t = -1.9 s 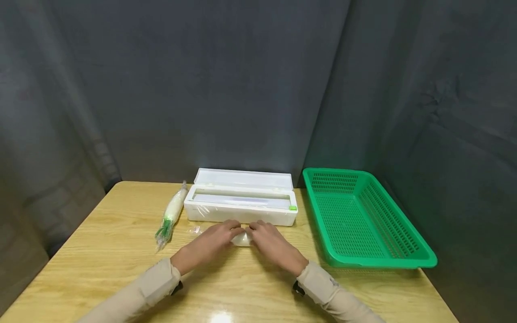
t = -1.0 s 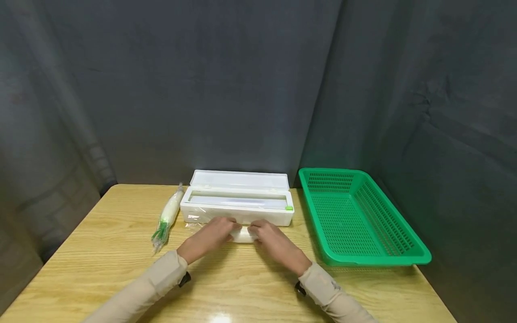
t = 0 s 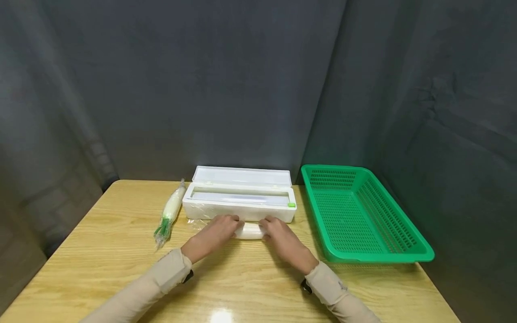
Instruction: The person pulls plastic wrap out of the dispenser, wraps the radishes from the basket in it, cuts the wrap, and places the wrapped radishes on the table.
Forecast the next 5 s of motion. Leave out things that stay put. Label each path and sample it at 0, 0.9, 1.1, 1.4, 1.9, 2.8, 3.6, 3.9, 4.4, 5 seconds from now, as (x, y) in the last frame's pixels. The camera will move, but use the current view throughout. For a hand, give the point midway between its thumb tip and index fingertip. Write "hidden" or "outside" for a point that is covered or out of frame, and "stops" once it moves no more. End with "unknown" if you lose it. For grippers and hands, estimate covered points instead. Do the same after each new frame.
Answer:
small green slide cutter: (292, 205) (292, 205) (292, 205) (292, 205) (292, 205) hidden (286, 202) (285, 202) (262, 203) (223, 201)
clear plastic wrap sheet: (245, 223) (245, 223) (244, 223) (245, 223) (244, 222) (232, 219) (228, 219) (226, 218) (246, 222) (239, 221)
left hand: (238, 233) (238, 234) (238, 234) (238, 235) (239, 235) (295, 208) (285, 206) (282, 207) (259, 206) (223, 203)
right hand: (264, 236) (275, 238) (272, 238) (284, 214) (292, 205) stops

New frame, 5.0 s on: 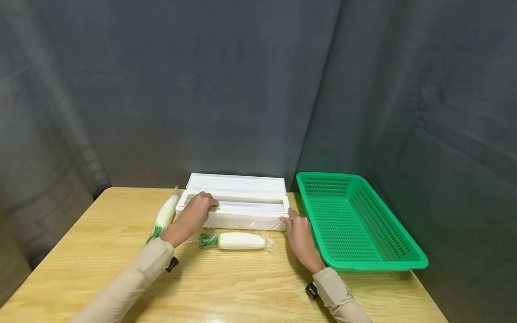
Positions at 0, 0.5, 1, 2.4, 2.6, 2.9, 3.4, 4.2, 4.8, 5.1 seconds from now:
white radish with green leaves: (234, 241) (234, 241) (234, 241) (234, 241) (234, 241) (236, 238) (236, 241) (231, 256) (231, 249) (234, 247)
small green slide cutter: (217, 208) (202, 206) (184, 205) hidden hidden (182, 204) stops
clear plastic wrap sheet: (234, 229) (235, 228) (233, 228) (232, 228) (230, 228) (237, 233) (237, 238) (234, 246) stops
left hand: (217, 210) (199, 209) (180, 204) (184, 205) (197, 207) (231, 242) (230, 244) (231, 260) (230, 252) (230, 247)
right hand: (287, 216) (287, 220) (286, 218) (277, 217) (254, 235) (245, 245) (243, 248) (244, 259) (243, 257) (245, 252)

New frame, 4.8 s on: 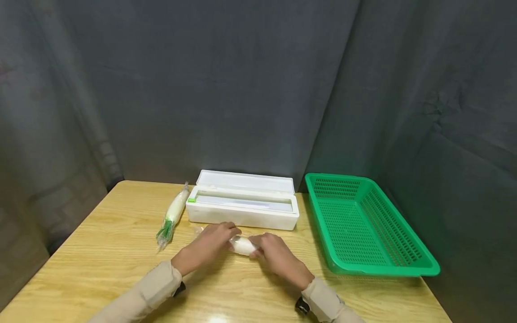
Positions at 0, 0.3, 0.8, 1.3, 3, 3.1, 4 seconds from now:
left hand: (237, 249) (237, 244) (232, 235) (237, 236) (238, 243) (238, 243) (220, 251)
right hand: (250, 255) (252, 250) (258, 241) (274, 243) unknown

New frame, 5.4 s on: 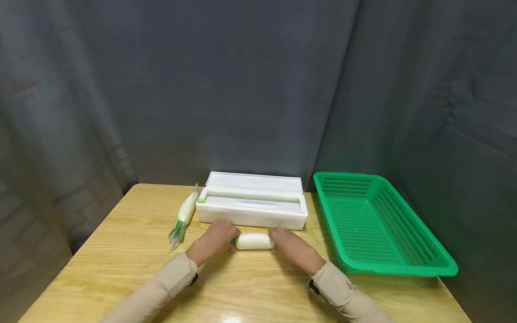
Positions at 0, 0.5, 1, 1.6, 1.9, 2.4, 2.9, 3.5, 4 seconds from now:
white radish with green leaves: (249, 241) (253, 240) (254, 239) (247, 240) (235, 226) (196, 193) (174, 196) (171, 201) (172, 203)
clear plastic wrap sheet: (250, 240) (254, 239) (255, 238) (248, 239) (236, 225) (197, 191) (175, 194) (173, 199) (173, 202)
left hand: (235, 250) (245, 246) (251, 244) (238, 246) (229, 232) (192, 202) (172, 210) (167, 213) (168, 216)
right hand: (276, 250) (275, 247) (274, 244) (272, 242) (275, 225) (286, 213) (293, 215) (297, 217) (299, 216)

